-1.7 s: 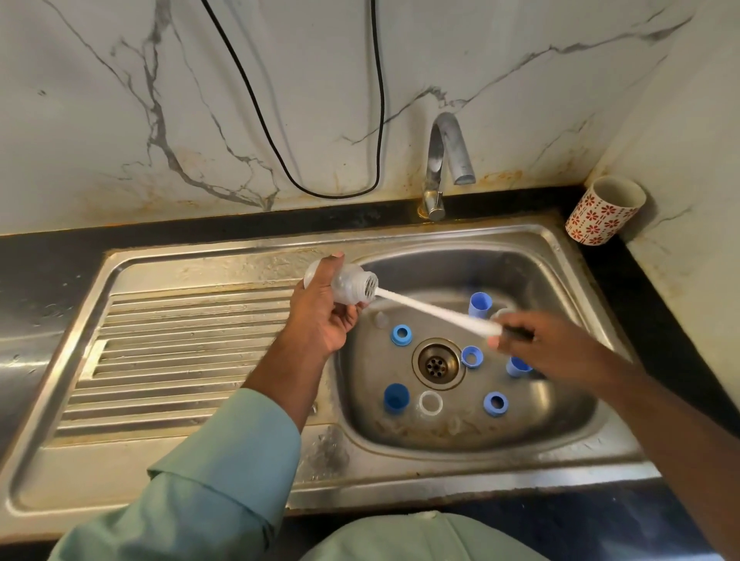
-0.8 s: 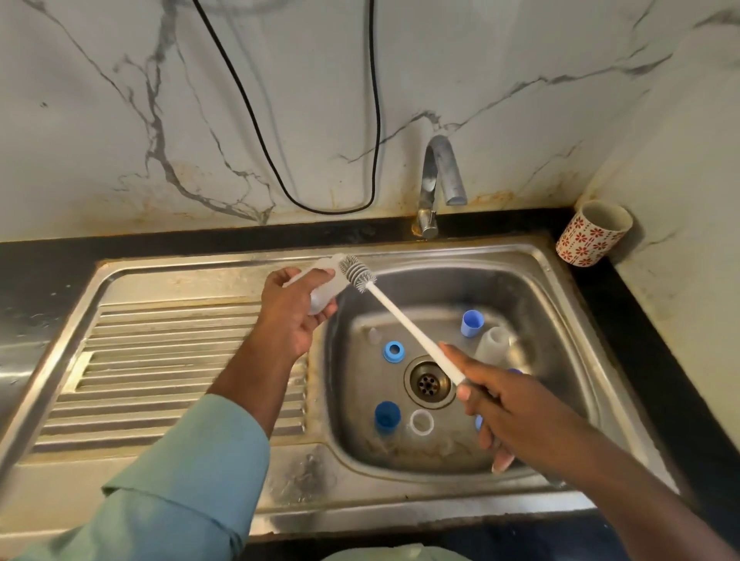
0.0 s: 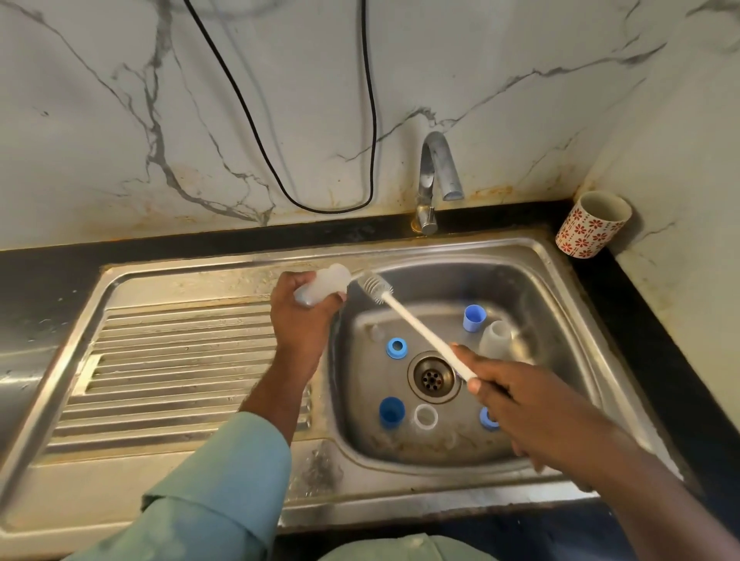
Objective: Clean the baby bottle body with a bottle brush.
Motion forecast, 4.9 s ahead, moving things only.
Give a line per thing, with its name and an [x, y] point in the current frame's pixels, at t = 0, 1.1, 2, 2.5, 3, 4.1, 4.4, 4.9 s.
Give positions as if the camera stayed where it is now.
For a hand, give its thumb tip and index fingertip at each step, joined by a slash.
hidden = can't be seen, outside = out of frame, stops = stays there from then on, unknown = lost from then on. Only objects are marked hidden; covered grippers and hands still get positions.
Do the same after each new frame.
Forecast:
clear baby bottle with blue logo: [323, 286] [333, 285] [333, 276] [339, 278] [353, 286] [393, 317] [407, 327] [390, 317]
white and grey bottle brush: [451, 357] [436, 362] [418, 341] [430, 358] [434, 368] [448, 421] [506, 421] [493, 389]
left hand: [343, 293]/[314, 277] [357, 290]/[323, 265] [355, 285]/[323, 261] [366, 291]/[339, 266] [366, 308]/[350, 266] [412, 328]/[394, 302] [414, 351]/[405, 314] [408, 342]/[397, 306]
right hand: [469, 373]/[440, 339] [443, 366]/[419, 331] [419, 337]/[402, 310] [435, 352]/[418, 324] [415, 381]/[419, 338] [431, 443]/[426, 398] [516, 464]/[502, 392] [511, 432]/[492, 371]

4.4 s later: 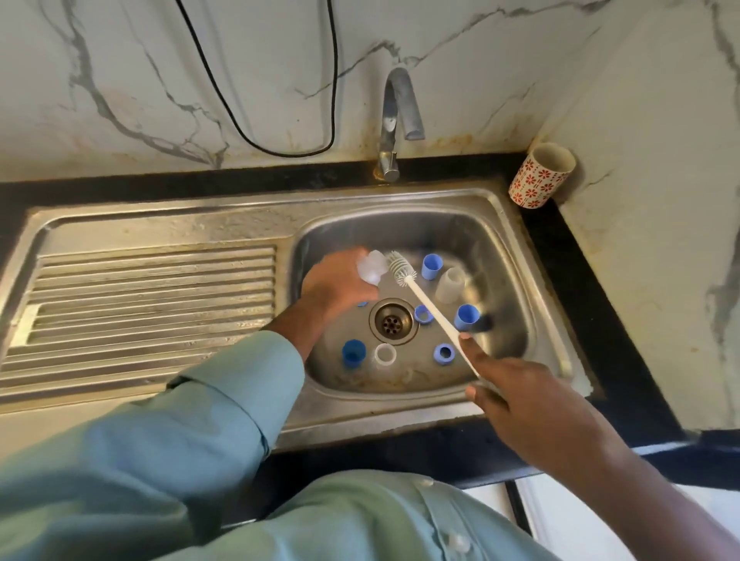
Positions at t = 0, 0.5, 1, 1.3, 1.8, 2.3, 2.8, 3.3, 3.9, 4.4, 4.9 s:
clear baby bottle with blue logo: [370, 270] [354, 260] [341, 257] [362, 258] [373, 256] [352, 243] [366, 233] [356, 239] [350, 228] [323, 218] [325, 217]
white and grey bottle brush: [457, 340] [447, 316] [408, 307] [419, 286] [427, 282] [482, 292] [484, 272] [484, 297] [411, 291] [398, 293] [415, 289]
left hand: [377, 291]/[369, 257] [371, 283]/[360, 249] [342, 270]/[341, 194] [359, 275]/[369, 211] [364, 273]/[375, 210] [375, 270]/[348, 228] [393, 260]/[366, 210] [381, 255]/[377, 212] [329, 181]/[355, 209] [311, 180]/[331, 204] [312, 182]/[324, 204]
right hand: [464, 374]/[455, 317] [461, 352]/[447, 301] [421, 335]/[402, 298] [428, 310]/[414, 277] [442, 321]/[424, 264] [492, 314]/[479, 276] [503, 290]/[488, 287] [499, 304]/[481, 318] [423, 319]/[411, 305] [408, 312]/[401, 307] [426, 302]/[417, 307]

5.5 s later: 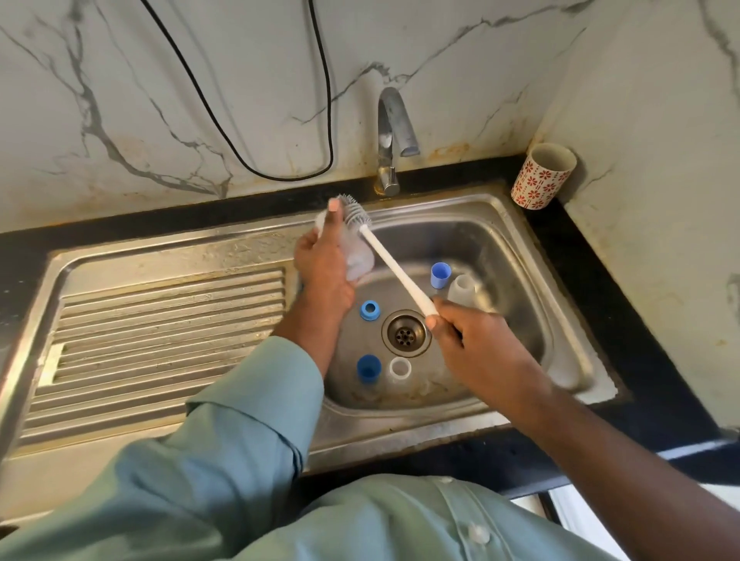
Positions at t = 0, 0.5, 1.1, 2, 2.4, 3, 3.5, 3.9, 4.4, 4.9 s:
clear baby bottle with blue logo: [349, 248] [361, 256] [365, 250] [357, 235] [371, 235] [335, 244] [363, 255] [342, 242] [345, 241] [349, 229]
white and grey bottle brush: [421, 300] [421, 304] [426, 301] [438, 311] [438, 301] [408, 305] [429, 312] [442, 326] [436, 319] [429, 303]
left hand: [337, 201]/[334, 226] [340, 223]/[348, 236] [357, 211]/[367, 233] [368, 217]/[354, 221] [373, 217]/[357, 224] [326, 228]/[332, 238] [361, 229]/[355, 241] [343, 209]/[345, 232] [327, 212]/[348, 228] [345, 207]/[342, 230]
right hand: [431, 316]/[426, 327] [430, 322]/[425, 330] [437, 321]/[428, 311] [445, 319]/[432, 331] [442, 312]/[429, 321] [414, 313]/[409, 333] [431, 319]/[419, 332] [447, 330]/[435, 345] [441, 326]/[428, 342] [433, 316]/[418, 334]

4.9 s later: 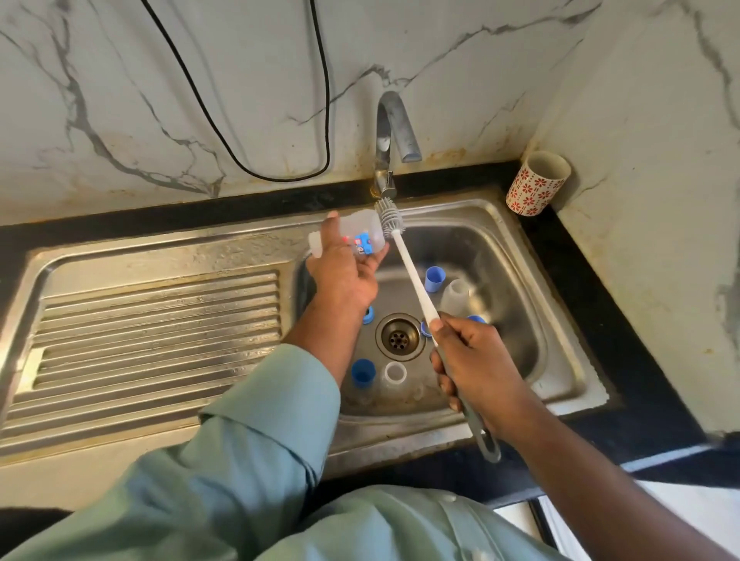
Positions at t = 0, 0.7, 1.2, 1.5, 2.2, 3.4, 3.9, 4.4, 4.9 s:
clear baby bottle with blue logo: [349, 235] [336, 247] [329, 238] [328, 246] [357, 292] [349, 332] stops
white and grey bottle brush: [430, 312] [417, 313] [425, 322] [429, 332] [459, 308] [444, 303] [522, 325] [535, 324] [482, 333]
plain clear baby bottle: [394, 375] [394, 375] [394, 375] [394, 375] [394, 375] hidden [413, 279] [382, 245] [380, 270]
left hand: [344, 212]/[340, 235] [327, 222]/[346, 233] [318, 219]/[332, 232] [318, 229]/[334, 241] [363, 271]/[338, 270] [401, 386]/[407, 365] [395, 279]/[396, 286] [398, 245]/[359, 233] [381, 248]/[367, 243]
right hand: [434, 325]/[419, 343] [432, 326]/[417, 338] [432, 333]/[419, 345] [434, 344]/[427, 354] [463, 313]/[452, 321] [449, 316]/[444, 322] [534, 346]/[522, 334] [553, 349]/[540, 323] [485, 356]/[489, 332]

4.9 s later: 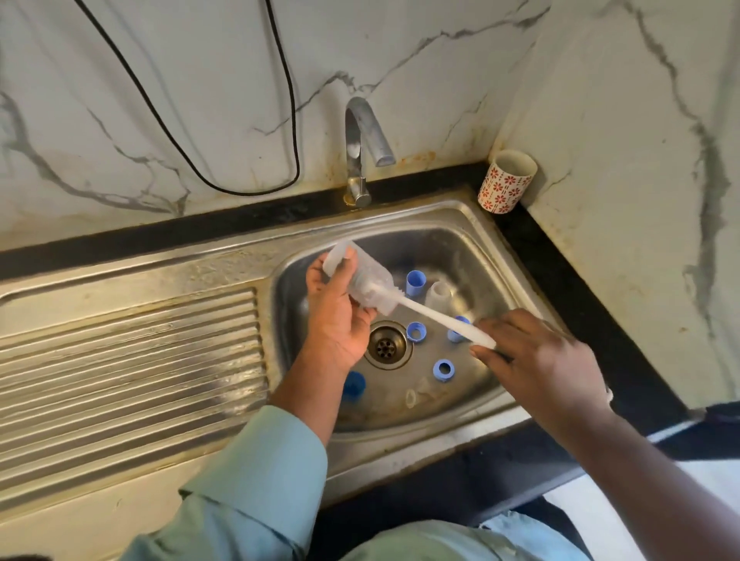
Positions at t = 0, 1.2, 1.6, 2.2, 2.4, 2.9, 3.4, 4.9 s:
white and grey bottle brush: [472, 333] [457, 355] [436, 338] [411, 332] [411, 327] [391, 308] [419, 289] [410, 306]
plain clear baby bottle: [363, 278] [374, 280] [360, 267] [327, 261] [312, 261] [314, 244] [312, 263] [278, 283]
left hand: [362, 255]/[346, 251] [362, 265]/[350, 254] [344, 255]/[338, 246] [311, 251]/[316, 246] [301, 250]/[303, 248] [305, 236]/[297, 233] [300, 239]/[308, 256] [273, 245]/[269, 248]
right hand: [477, 356]/[479, 331] [459, 363]/[468, 390] [447, 342]/[441, 369] [418, 332]/[412, 361] [410, 322]/[412, 351] [398, 319]/[401, 342] [426, 303]/[433, 284] [428, 306]/[424, 308]

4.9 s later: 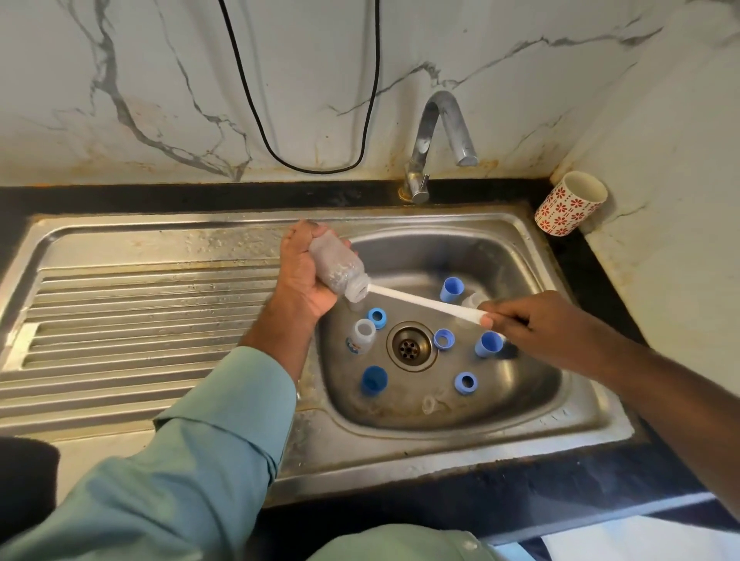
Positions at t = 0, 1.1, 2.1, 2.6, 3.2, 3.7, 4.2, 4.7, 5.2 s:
white and grey bottle brush: [462, 312] [456, 216] [524, 213] [503, 267] [513, 233] [446, 295] [470, 244] [438, 286] [469, 303]
plain clear baby bottle: [339, 265] [321, 246] [384, 249] [378, 218] [371, 227] [352, 195] [334, 189] [340, 210] [323, 211]
left hand: [336, 226]/[328, 227] [308, 215]/[312, 220] [377, 209]/[381, 218] [360, 194]/[366, 198] [366, 180]/[366, 198] [325, 148]/[334, 153] [298, 134]/[279, 159] [348, 170]/[345, 195] [328, 168]/[328, 190]
right hand: [483, 317]/[475, 317] [514, 202]/[505, 176] [629, 177]/[622, 161] [541, 285]/[532, 302] [576, 236]/[581, 214] [488, 325]/[467, 366] [506, 270]/[503, 235] [458, 330]/[462, 299] [501, 328]/[493, 318]

